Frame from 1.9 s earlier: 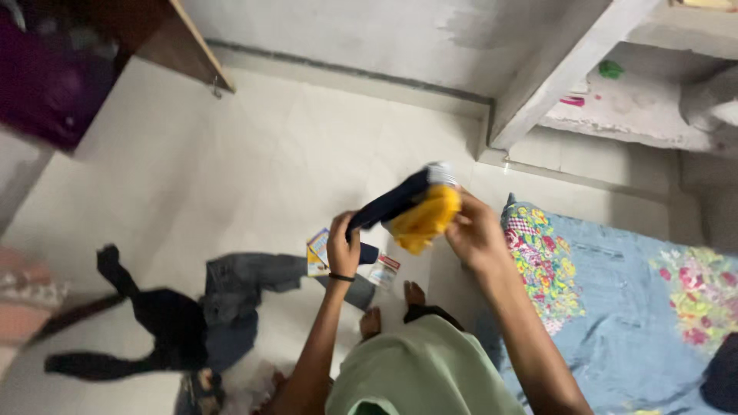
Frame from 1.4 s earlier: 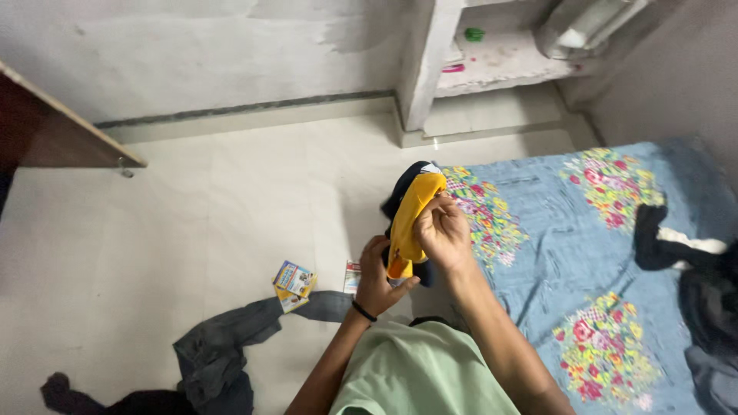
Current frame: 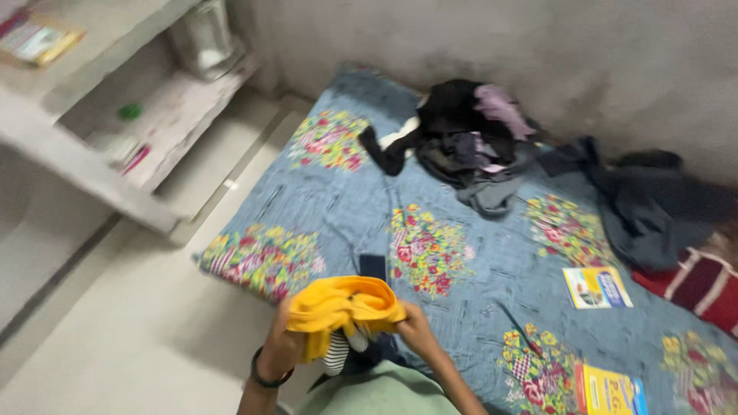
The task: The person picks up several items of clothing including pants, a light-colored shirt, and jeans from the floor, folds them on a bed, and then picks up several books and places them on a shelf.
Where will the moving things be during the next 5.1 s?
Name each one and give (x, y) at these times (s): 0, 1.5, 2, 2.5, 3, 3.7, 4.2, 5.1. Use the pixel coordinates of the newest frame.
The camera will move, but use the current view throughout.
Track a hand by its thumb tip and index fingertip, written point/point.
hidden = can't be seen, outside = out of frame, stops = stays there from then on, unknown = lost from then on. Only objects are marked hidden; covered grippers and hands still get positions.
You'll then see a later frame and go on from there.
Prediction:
yellow, striped and navy shirt: (346, 320) (458, 146) stops
left hand: (305, 307)/(331, 299) (447, 110)/(440, 100) (378, 289)/(378, 263) (401, 246)/(396, 218) (284, 331)/(260, 312) (298, 348)/(279, 319) (343, 356)/(325, 327) (422, 355)/(423, 319)
right hand: (388, 318)/(377, 307) (522, 148)/(540, 121) (456, 307)/(475, 288) (442, 242)/(461, 219) (331, 300)/(331, 267) (334, 315)/(336, 283) (370, 328)/(377, 296) (467, 364)/(495, 343)

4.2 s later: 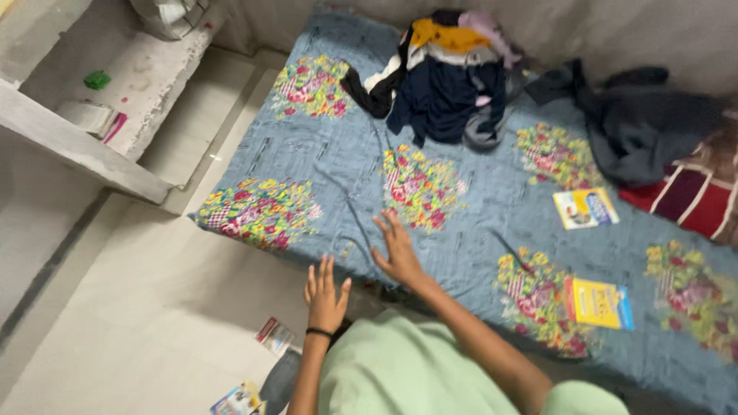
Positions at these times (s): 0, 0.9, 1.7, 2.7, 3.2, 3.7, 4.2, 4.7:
yellow, striped and navy shirt: (445, 78) (445, 78) (445, 78) (445, 78) (423, 59) (428, 86) stops
gray shirt with badge: (487, 127) (487, 127) (487, 127) (489, 108) (465, 75) (479, 90) stops
blue and yellow Guess Paper book: hidden hidden (526, 73) (526, 73) (498, 79) (543, 118) (528, 183) (530, 164)
left hand: (350, 281)/(330, 257) (424, 272)/(423, 240) (514, 228)/(516, 200) (509, 115)/(513, 104) (448, 71)/(454, 58) (488, 121)/(486, 112) (504, 201)/(500, 196) (499, 173)/(492, 167)
right hand: (372, 251)/(376, 219) (466, 277)/(492, 254) (535, 240)/(559, 219) (525, 121)/(539, 110) (498, 98)/(501, 100) (539, 149)/(539, 149) (516, 221)/(514, 220) (533, 193)/(522, 185)

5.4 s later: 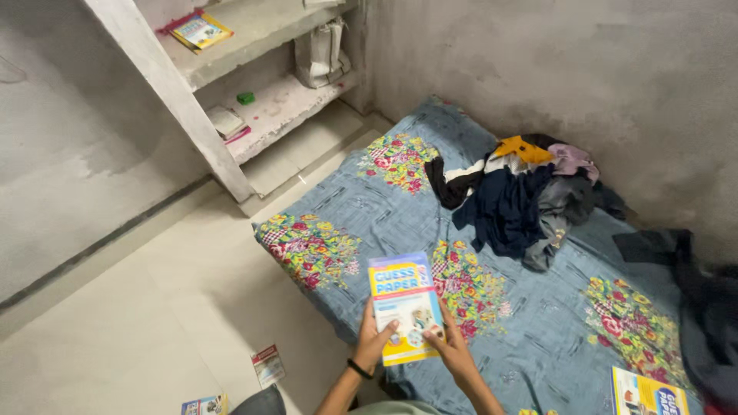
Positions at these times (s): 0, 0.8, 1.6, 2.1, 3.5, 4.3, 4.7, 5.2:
blue and yellow Guess Paper book: (405, 308) (259, 256) (247, 168) (208, 130) (232, 34) (201, 20) stops
left hand: (397, 320)/(380, 290) (266, 279)/(243, 256) (246, 206)/(229, 187) (205, 163)/(193, 144) (221, 57)/(214, 47) (199, 38)/(191, 27) (203, 40)/(198, 36) (208, 34)/(192, 29)
right hand: (425, 333)/(438, 299) (299, 271)/(293, 254) (280, 185)/(277, 171) (242, 153)/(240, 141) (260, 57)/(254, 43) (223, 28)/(218, 17) (222, 33)/(219, 25) (218, 29)/(217, 19)

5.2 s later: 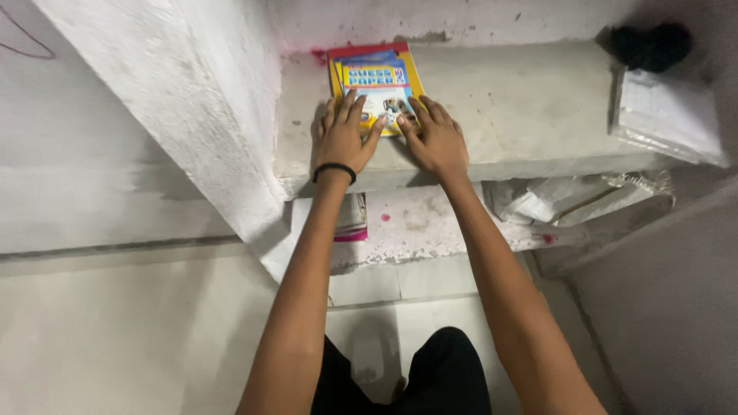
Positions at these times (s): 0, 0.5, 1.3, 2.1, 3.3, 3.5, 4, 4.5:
left hand: (380, 124)/(360, 100) (327, 342)/(309, 308) (238, 323)/(196, 293) outside outside outside unknown
right hand: (403, 123)/(413, 101) (407, 337)/(422, 301) (256, 336)/(249, 288) outside outside outside outside unknown

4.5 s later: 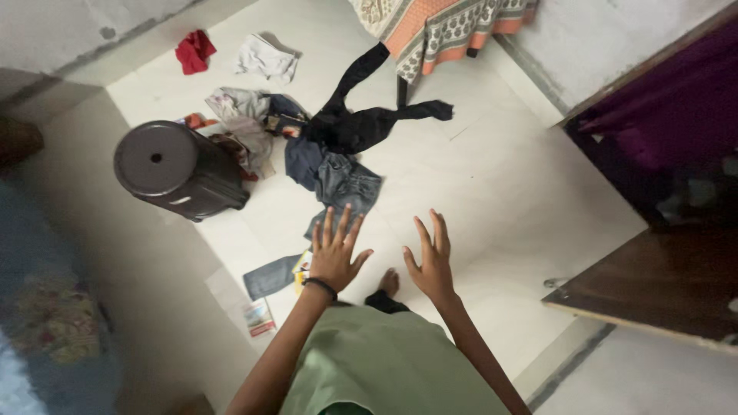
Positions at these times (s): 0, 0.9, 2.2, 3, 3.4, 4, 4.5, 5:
black pants: (352, 124) (352, 124) (352, 124) (352, 124) (356, 131) (368, 86) (384, 60) (355, 79)
left hand: (372, 252)/(360, 214) (404, 77)/(384, 44) (361, 102)/(336, 111) (361, 144)/(345, 152) (354, 149)/(348, 159) (377, 91)/(383, 97) outside (348, 113)/(347, 121)
right hand: (406, 249)/(417, 220) (443, 88)/(456, 53) (393, 47)/(381, 20) (363, 103)/(353, 89) (371, 122)/(361, 110) (380, 89)/(367, 79) (390, 47)/(381, 62) (342, 44)/(335, 49)

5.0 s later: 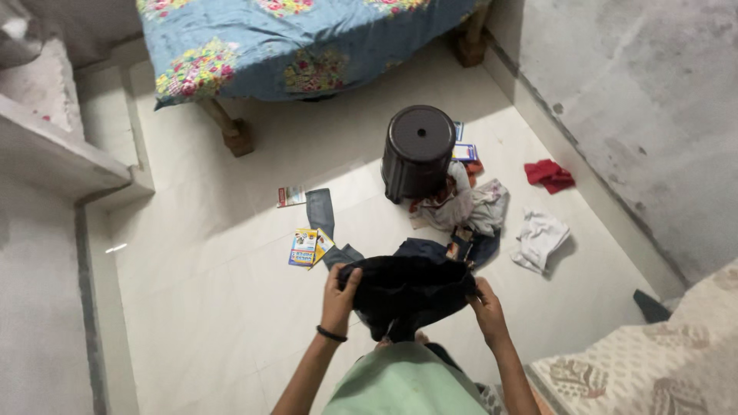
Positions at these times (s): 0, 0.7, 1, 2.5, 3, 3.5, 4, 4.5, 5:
black pants: (406, 290) (426, 289) (407, 283) (289, 107) (293, 24) outside outside outside outside
left hand: (359, 270)/(357, 270) (370, 303)/(344, 279) (332, 287)/(328, 280) (249, 130)/(246, 122) (241, 45)/(245, 50) (253, 7)/(258, 10) outside outside outside
right hand: (465, 292)/(462, 283) (481, 279)/(479, 237) (463, 278)/(465, 236) (342, 105)/(346, 68) (351, 21)/outside outside outside outside outside

